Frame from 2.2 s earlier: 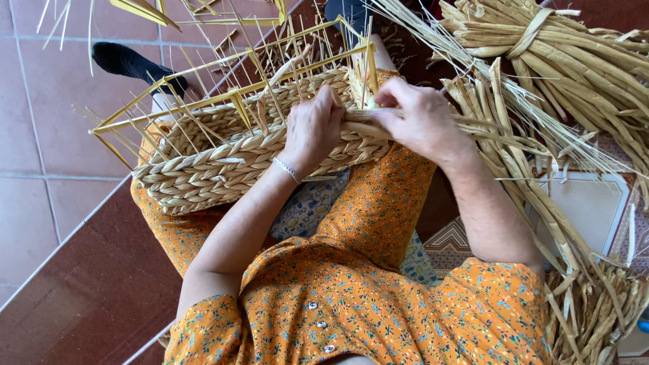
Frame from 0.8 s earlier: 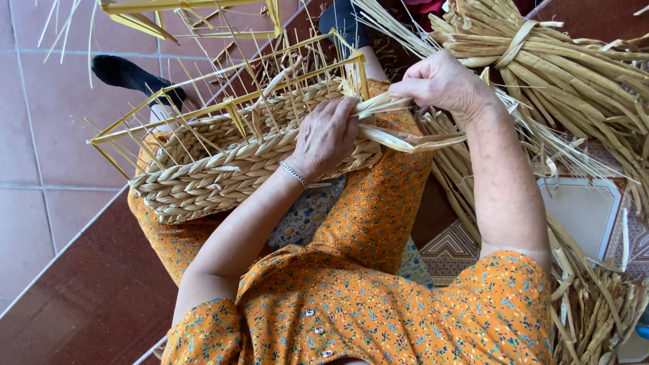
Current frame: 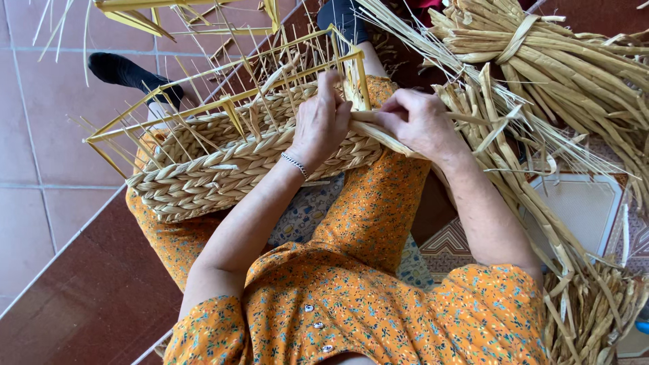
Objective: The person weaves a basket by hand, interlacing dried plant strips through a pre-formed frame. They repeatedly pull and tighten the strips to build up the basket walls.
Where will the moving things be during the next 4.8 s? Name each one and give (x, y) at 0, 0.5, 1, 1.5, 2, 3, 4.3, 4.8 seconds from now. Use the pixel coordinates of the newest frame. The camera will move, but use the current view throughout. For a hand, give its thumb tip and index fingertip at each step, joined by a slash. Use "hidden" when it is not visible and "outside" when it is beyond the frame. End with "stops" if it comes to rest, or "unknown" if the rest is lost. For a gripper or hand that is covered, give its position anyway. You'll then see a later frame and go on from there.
left hand: (345, 103)/(337, 80) (349, 121)/(361, 99) (352, 106)/(346, 101) (353, 111)/(349, 101) (349, 113)/(355, 93) (298, 182)/(300, 174) (285, 111)/(263, 81) (371, 103)/(357, 120)
right hand: (374, 118)/(388, 111) (410, 150)/(412, 122) (384, 92)/(386, 87) (365, 84)/(352, 77) (381, 80)/(369, 84) (399, 101)/(389, 100) (463, 108)/(450, 108) (536, 124)/(530, 116)

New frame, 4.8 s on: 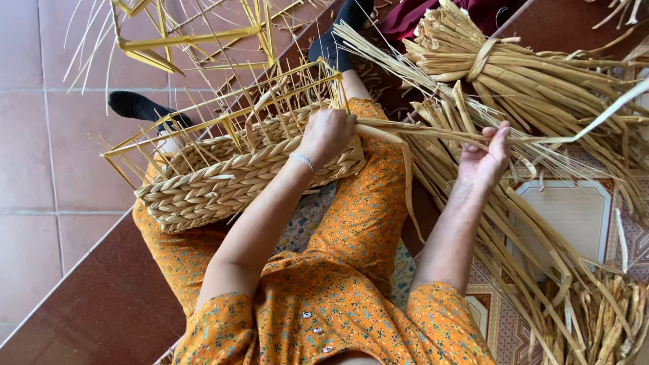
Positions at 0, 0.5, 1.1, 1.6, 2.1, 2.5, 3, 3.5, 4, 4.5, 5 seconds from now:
woven basket on yellow frame: (246, 155) (243, 155) (247, 150) (283, 138) (297, 133) (295, 130) (289, 130) (291, 131) (284, 131) (289, 134) (281, 132)
left hand: (355, 115)/(344, 131) (345, 106)/(339, 122) (293, 107)/(296, 126) (194, 151)/(199, 161) (216, 162)/(205, 143) (217, 158)/(209, 144) (220, 175)/(205, 154) (222, 182)/(215, 165) (230, 179)/(219, 166) (233, 180)/(225, 177) (215, 170)/(205, 158)
right hand: (508, 130)/(502, 123) (475, 149)/(474, 142) (461, 122)/(455, 118) (371, 151)/(366, 148) (378, 168)/(381, 175) (342, 227)/(348, 203) (255, 188)/(243, 180) (232, 166)/(234, 156) (230, 181)/(220, 175) (236, 164)/(259, 153) (275, 159)/(302, 159)

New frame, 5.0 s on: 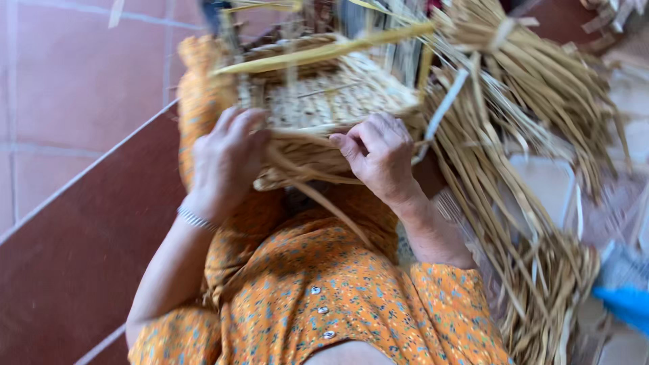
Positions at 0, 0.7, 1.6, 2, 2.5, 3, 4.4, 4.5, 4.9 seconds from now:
woven basket on yellow frame: (330, 106) (341, 118) (327, 114) (318, 111) (315, 114) (310, 121) (308, 116) (306, 113) (314, 113)
dried plant strip: hidden (489, 98) (409, 154) (393, 153) (373, 148) hidden hidden hidden hidden
left hand: (266, 133)/(260, 118) (266, 140)/(265, 136) (272, 168)/(273, 156) (267, 163)/(268, 154) (264, 137)/(248, 101) (279, 158)/(297, 135) (283, 163)/(277, 154) (280, 155)/(276, 145) (279, 141)/(271, 140)
right hand: (335, 137)/(360, 142) (488, 101)/(492, 104) (295, 151)/(305, 150) (281, 145)/(297, 146) (293, 187)/(299, 170) (326, 145)/(331, 131) (295, 142)/(319, 134) (302, 143)/(324, 134) (321, 158)/(337, 158)

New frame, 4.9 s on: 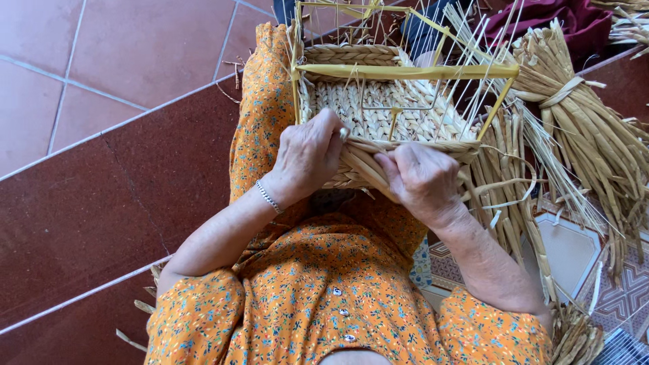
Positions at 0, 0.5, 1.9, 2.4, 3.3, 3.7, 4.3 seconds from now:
left hand: (342, 132)/(336, 130) (348, 129)/(351, 120) (374, 158)/(367, 145) (354, 162)/(359, 151) (370, 144)/(386, 122) (370, 169)/(387, 138) (373, 135)/(369, 113)
right hand: (377, 157)/(395, 160) (388, 196)/(399, 186) (435, 114)/(442, 110) (388, 136)/(419, 131) (524, 188)/(526, 168) (423, 194)/(427, 172) outside

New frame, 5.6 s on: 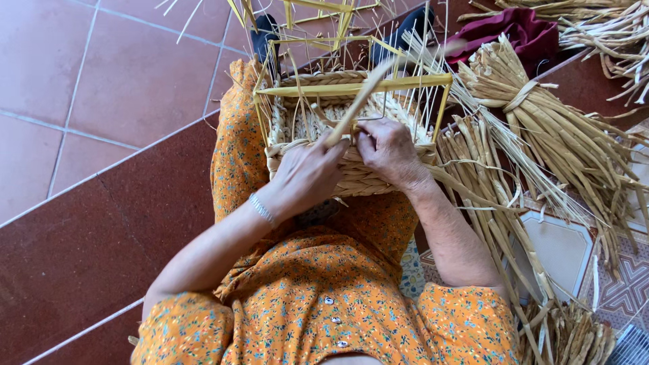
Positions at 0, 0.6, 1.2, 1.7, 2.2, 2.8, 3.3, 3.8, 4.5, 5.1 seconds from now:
woven basket on yellow frame: (347, 127) (330, 126) (324, 125) (326, 130) (332, 126) (335, 125) (344, 123) (337, 124) stops
left hand: (333, 169)/(338, 151) (262, 114)/(256, 120) (247, 106)/(238, 86) (254, 138)/(231, 120) (280, 148)/(289, 133) (252, 130)/(233, 119) (258, 118)/(250, 128) (254, 128)/(238, 112) (354, 134)/(344, 139) (354, 185)/(347, 164)
right hand: (362, 133)/(354, 127) (352, 133)/(352, 127) (373, 150)/(376, 145) (360, 147)/(364, 147) (370, 143)/(374, 143) (408, 145)/(401, 148) (493, 129)/(469, 169) (513, 154)/(502, 151) (383, 184)/(396, 169) (393, 147)/(406, 138)

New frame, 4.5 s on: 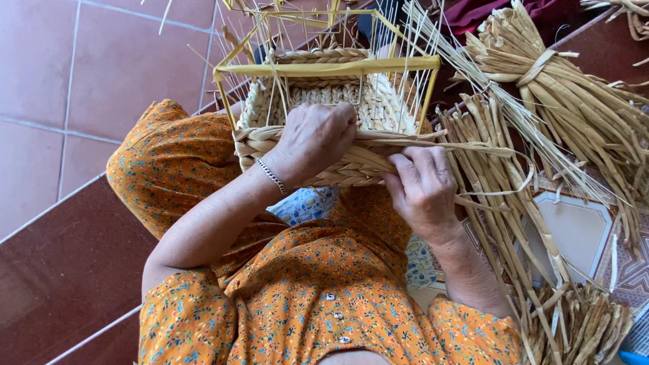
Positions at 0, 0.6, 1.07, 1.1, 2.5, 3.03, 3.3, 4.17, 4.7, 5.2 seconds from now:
woven basket on yellow frame: (330, 112) (328, 112) (327, 113) (327, 113) (328, 110) (327, 114) (325, 113) (336, 113) (363, 103) (368, 100)
left hand: (350, 121)/(340, 127) (352, 173)/(344, 152) (341, 160)/(346, 146) (342, 159)/(346, 149) (365, 132)/(374, 124) (374, 163)/(362, 148) (369, 144)/(377, 120) (374, 143)/(375, 134) (389, 130)/(393, 126) (387, 133)/(393, 129)
right hand: (383, 171)/(395, 154) (388, 131)/(400, 120) (366, 134)/(394, 124) (366, 132)/(396, 123) (393, 163)/(392, 149) (393, 142)/(395, 132) (397, 130)/(396, 123) (391, 131)/(412, 133) (453, 164)/(447, 166) (471, 129)/(471, 131)

